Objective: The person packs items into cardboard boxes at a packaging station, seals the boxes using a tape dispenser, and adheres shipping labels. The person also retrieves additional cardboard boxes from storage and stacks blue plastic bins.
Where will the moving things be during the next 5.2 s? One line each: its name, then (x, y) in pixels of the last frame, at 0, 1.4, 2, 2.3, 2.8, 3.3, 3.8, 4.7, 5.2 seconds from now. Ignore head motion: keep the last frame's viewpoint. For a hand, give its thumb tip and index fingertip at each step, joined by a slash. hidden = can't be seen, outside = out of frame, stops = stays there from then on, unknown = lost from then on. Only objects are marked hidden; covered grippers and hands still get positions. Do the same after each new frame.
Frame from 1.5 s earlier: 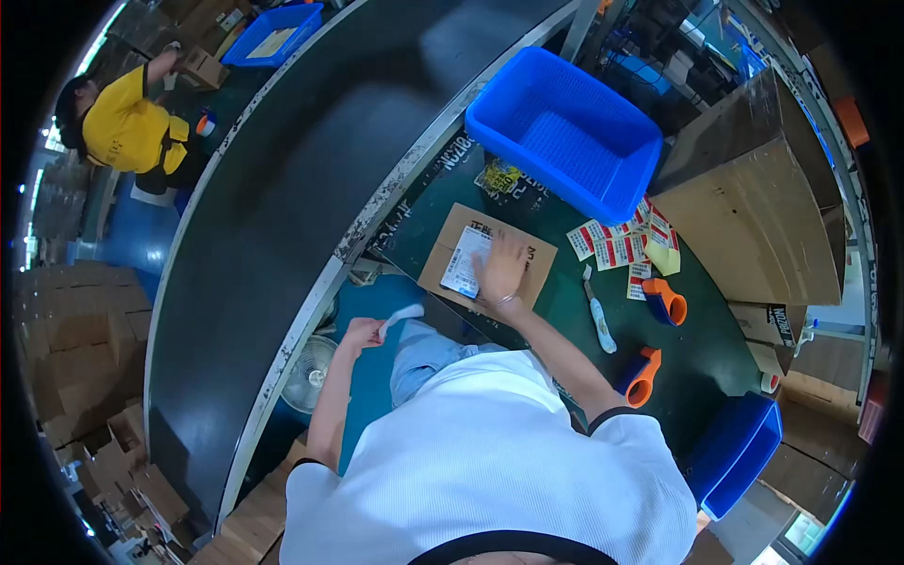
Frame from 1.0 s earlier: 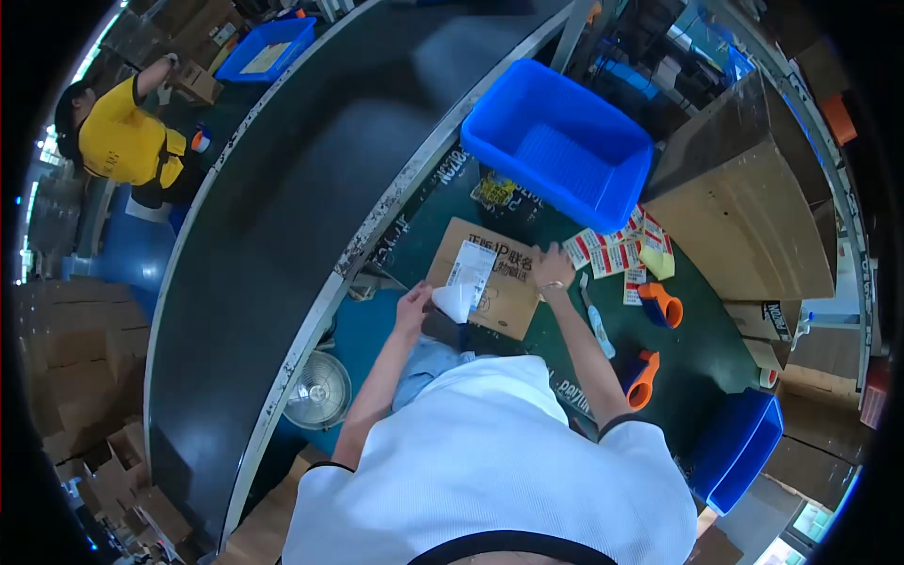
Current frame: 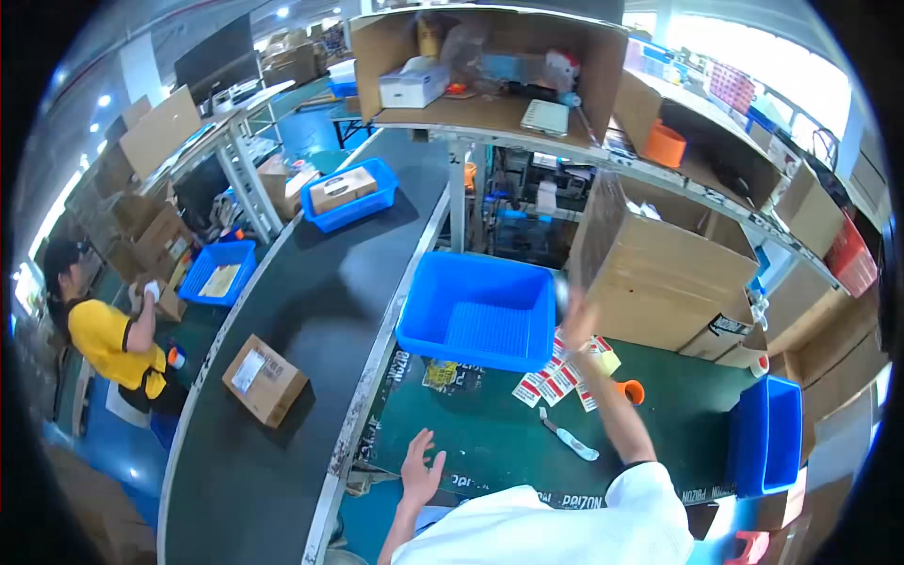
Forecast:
blue plastic bin: (350, 198) (350, 198) (332, 230) (397, 231) (487, 300) (479, 315) stops
cardboard box with black oval logo: (343, 189) (343, 189) (336, 209) (414, 170) (496, 245) (508, 235) (474, 367) (395, 419) (429, 404)
light blue utility knife: (571, 438) (571, 438) (571, 438) (571, 438) (571, 438) (571, 438) (568, 427) (460, 407) (488, 384)
left hand: (443, 456)/(430, 433) (350, 272)/(354, 277) (325, 257)/(328, 259) (372, 293)/(370, 295) (442, 304)/(434, 292) (399, 307)/(394, 292) (426, 433)/(451, 401) (461, 446)/(457, 437) (461, 436)/(461, 426)
right hand: (573, 288)/(565, 302) (508, 336)/(509, 343) (509, 337)/(510, 340) (503, 330)/(509, 335) (544, 319)/(559, 308) (519, 352)/(536, 330) (566, 428)/(571, 416) (453, 420)/(453, 417) (501, 407)/(510, 382)

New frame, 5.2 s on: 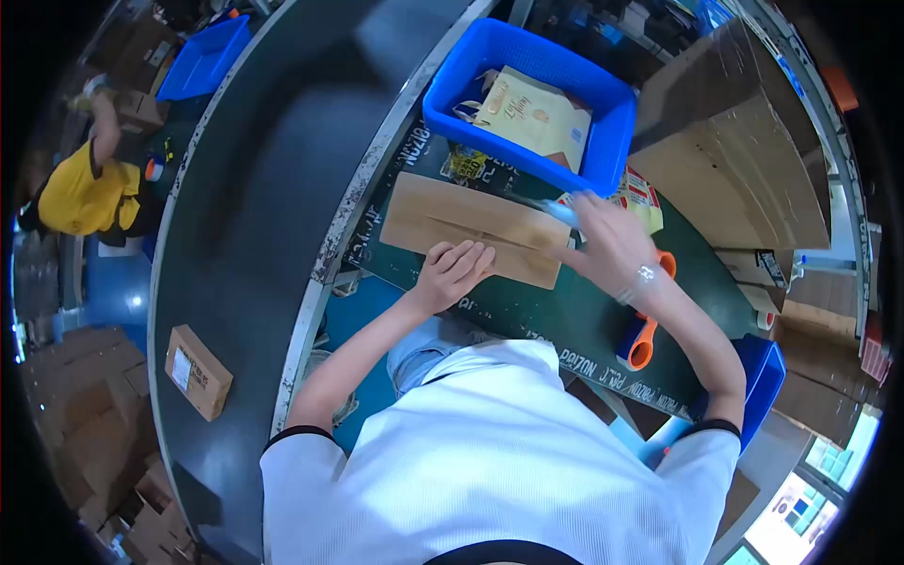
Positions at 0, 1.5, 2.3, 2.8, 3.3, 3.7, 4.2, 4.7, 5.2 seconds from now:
cardboard box with black oval logo: (475, 232) (478, 221) (483, 225) (502, 220) (500, 203) (492, 205) (482, 217) (480, 213) (489, 213)
light blue utility knife: (557, 210) (530, 179) (602, 222) (592, 321) stops
cream paper gift bag: (531, 117) (531, 117) (531, 117) (531, 117) (563, 95) (621, 56) (501, 165) (527, 135) (503, 149)
left hand: (485, 261)/(491, 252) (489, 238)/(482, 242) (481, 246)/(474, 247) (436, 207)/(418, 168) (410, 184)/(417, 154) (399, 171)/(404, 160) (394, 165)/(394, 163) (391, 161)/(392, 168) (395, 156)/(396, 166)
right hand: (560, 246)/(580, 215) (555, 199)/(541, 167) (578, 248)/(607, 230) (626, 207)/(640, 200) (508, 95)/(521, 76) (762, 166)/(782, 124) (629, 241)/(586, 197) (682, 222)/(654, 181) (633, 208)/(605, 164)

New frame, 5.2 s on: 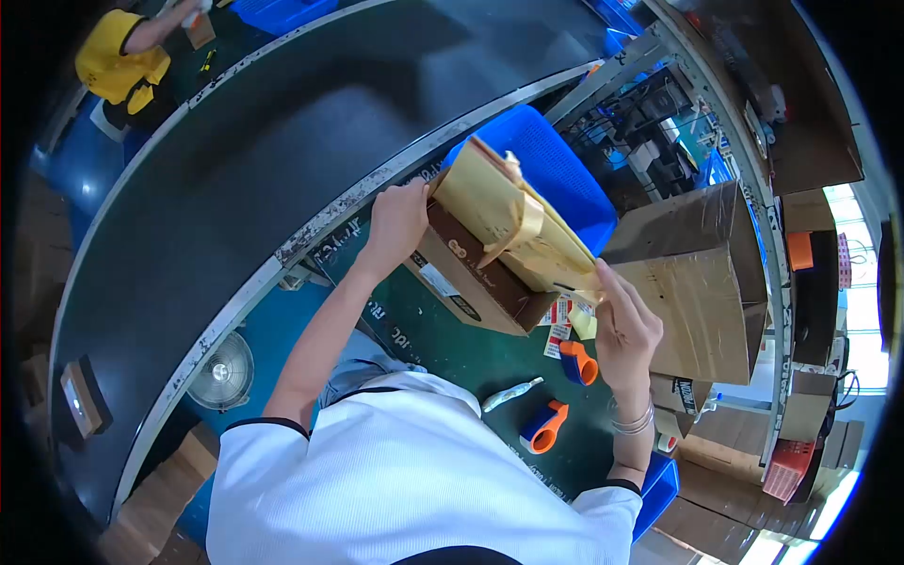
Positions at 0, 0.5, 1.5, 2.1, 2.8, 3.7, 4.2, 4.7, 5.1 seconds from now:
cardboard box with black oval logo: (480, 268) (475, 261) (480, 268) (480, 286) (459, 296) (460, 283) (476, 282) (491, 293) (484, 306)
cream paper gift bag: (516, 223) (479, 250) (483, 264) hidden hidden hidden hidden hidden hidden
orange and blue tape dispenser: (544, 427) (544, 427) (544, 427) (554, 425) (516, 315) (493, 296) (511, 285) (520, 368) (558, 416)
left hand: (426, 188)/(420, 195) (422, 197)/(420, 197) (461, 244)/(458, 235) (468, 324)/(517, 267) (464, 343)/(506, 284) (352, 201)/(347, 210) (415, 287)/(448, 229) (418, 288)/(449, 232) (451, 340)/(502, 291)
right hand: (604, 301)/(600, 263) (510, 295)/(500, 277) (518, 261)/(526, 252) (539, 403)/(562, 421) (527, 329)/(524, 335) (495, 313)/(501, 312) (506, 306)/(508, 306) (499, 364)/(519, 379) (552, 410)/(551, 421)

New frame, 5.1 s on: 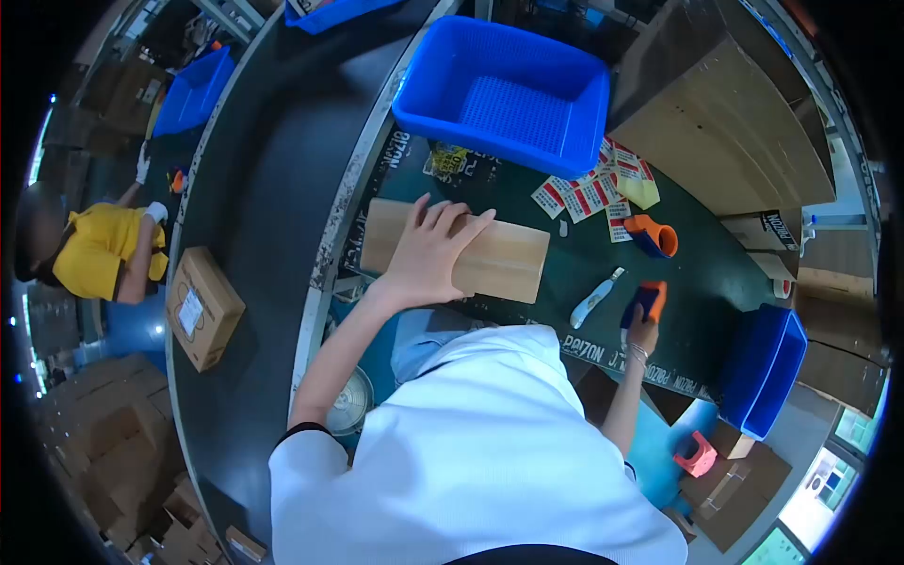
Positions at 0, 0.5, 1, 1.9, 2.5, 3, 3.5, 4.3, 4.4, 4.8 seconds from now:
cardboard box with black oval logo: (455, 251) (267, 224) (266, 238) (232, 252) (155, 310) (105, 415) stops
orange and blue tape dispenser: (644, 311) (650, 335) stops
left hand: (470, 290)/(492, 215) (254, 280)/(275, 270) (310, 251)/(324, 243) (305, 248)/(326, 236) (246, 250)/(260, 248) (347, 341)/(345, 338) (321, 325)/(324, 331) (325, 338)/(325, 338) (322, 339)/(323, 337) (310, 340)/(308, 336)
right hand: (640, 303)/(645, 314) (623, 271)/(656, 272) (532, 147)/(544, 152) (535, 147)/(541, 154) (533, 151)/(542, 151) (534, 151)/(543, 152) (553, 124)/(562, 138) stops

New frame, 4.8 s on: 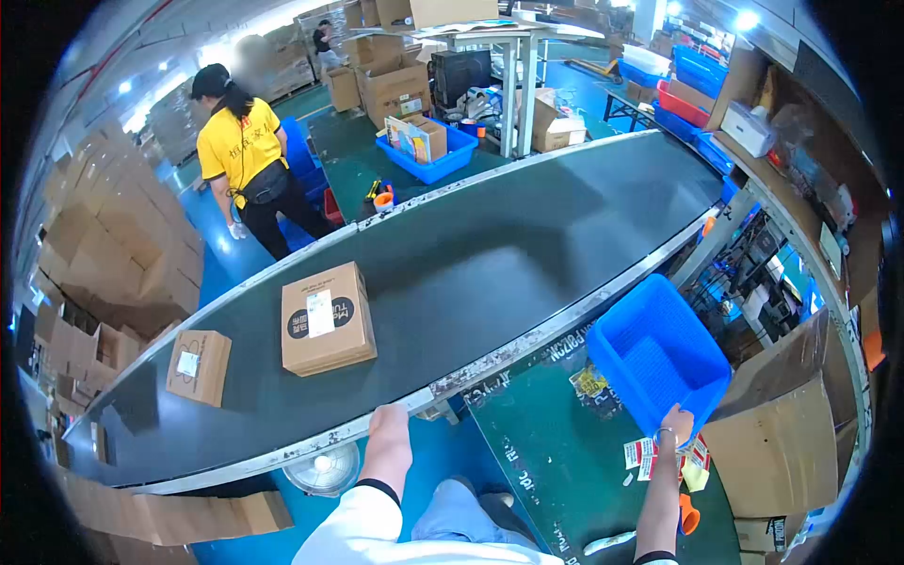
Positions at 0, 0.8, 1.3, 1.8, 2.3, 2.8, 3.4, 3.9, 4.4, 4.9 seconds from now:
left hand: (404, 422)/(401, 417) (399, 420)/(397, 417) (410, 433)/(404, 441) (411, 429)/(403, 426) (417, 426)/(411, 425) (422, 435)/(413, 434) (411, 432)/(404, 430) (400, 430)/(394, 432) stops

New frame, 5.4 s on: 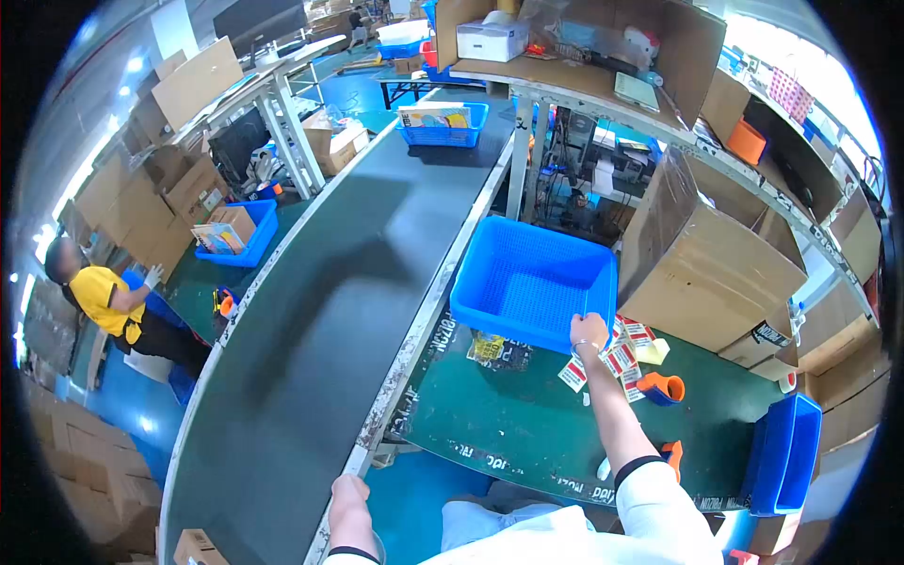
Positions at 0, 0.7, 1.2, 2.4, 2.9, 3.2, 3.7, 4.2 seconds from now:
left hand: (344, 496)/(344, 498) (360, 496)/(360, 502) (358, 498)/(358, 504) (346, 499)/(341, 497) (363, 490)/(363, 496) (361, 492)/(358, 497) (324, 470)/(314, 473) (376, 217)/(371, 229)

